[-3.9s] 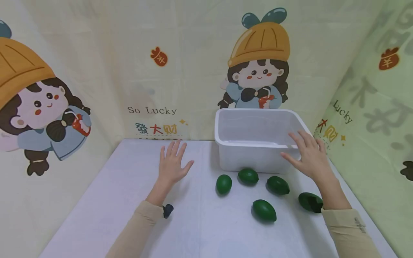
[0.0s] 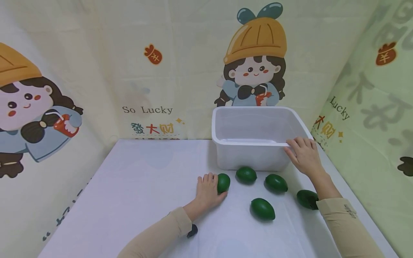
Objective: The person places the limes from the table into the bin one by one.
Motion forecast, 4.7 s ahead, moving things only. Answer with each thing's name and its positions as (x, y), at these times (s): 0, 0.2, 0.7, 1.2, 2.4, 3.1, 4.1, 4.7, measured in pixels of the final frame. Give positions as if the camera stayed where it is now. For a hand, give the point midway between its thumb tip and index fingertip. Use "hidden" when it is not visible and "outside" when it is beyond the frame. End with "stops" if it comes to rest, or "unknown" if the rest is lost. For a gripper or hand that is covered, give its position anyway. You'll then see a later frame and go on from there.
green lime: (222, 183) (222, 183) (222, 183) (224, 180) (226, 159) (228, 146) (230, 132) (231, 124)
left hand: (221, 187) (221, 187) (221, 187) (222, 184) (224, 164) (226, 150) (228, 134) (229, 126)

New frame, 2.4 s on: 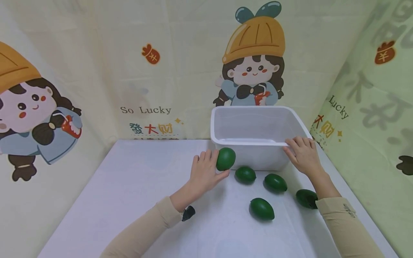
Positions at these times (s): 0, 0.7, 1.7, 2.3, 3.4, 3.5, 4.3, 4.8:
green lime: (225, 159) (227, 146) (229, 132) (229, 124) (230, 122) (229, 123) (236, 139) (236, 139)
left hand: (223, 164) (225, 150) (227, 134) (228, 126) (229, 124) stops

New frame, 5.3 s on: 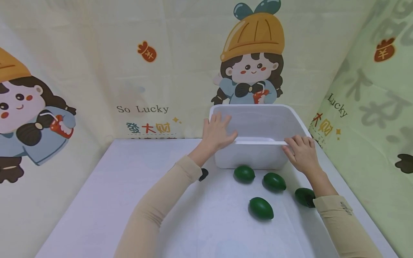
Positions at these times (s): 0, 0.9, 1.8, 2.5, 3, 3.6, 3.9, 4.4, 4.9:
left hand: (234, 123) (243, 149) (249, 173) (254, 188) (258, 199) (259, 207) stops

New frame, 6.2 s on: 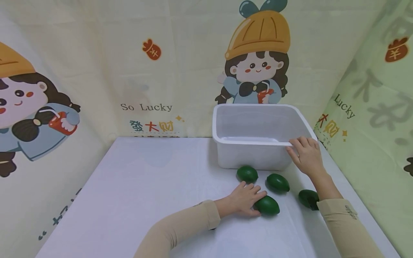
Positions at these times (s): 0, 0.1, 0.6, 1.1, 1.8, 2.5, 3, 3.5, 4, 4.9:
green lime: (267, 206) (266, 206) (266, 204) (264, 202) (262, 193) (259, 182) (257, 170) (255, 156) (249, 141) (241, 127)
left hand: (265, 207) (265, 207) (264, 206) (262, 204) (260, 195) (257, 183) (254, 172) (252, 158) (246, 143) (239, 128)

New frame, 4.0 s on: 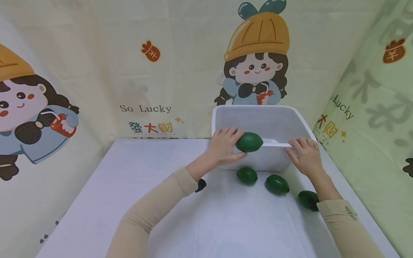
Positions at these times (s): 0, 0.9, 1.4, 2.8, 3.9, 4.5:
green lime: (249, 142) (241, 128) (237, 125) hidden (241, 138) (241, 138)
left hand: (246, 144) (238, 129) (235, 127) (233, 126) (236, 133) (237, 142)

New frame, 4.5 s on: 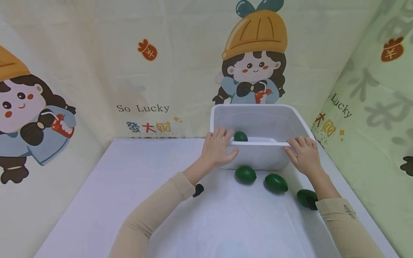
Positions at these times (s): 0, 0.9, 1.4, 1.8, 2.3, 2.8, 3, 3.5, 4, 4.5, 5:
left hand: (236, 141) (240, 155) (243, 165) (244, 169) (244, 172) (244, 174) stops

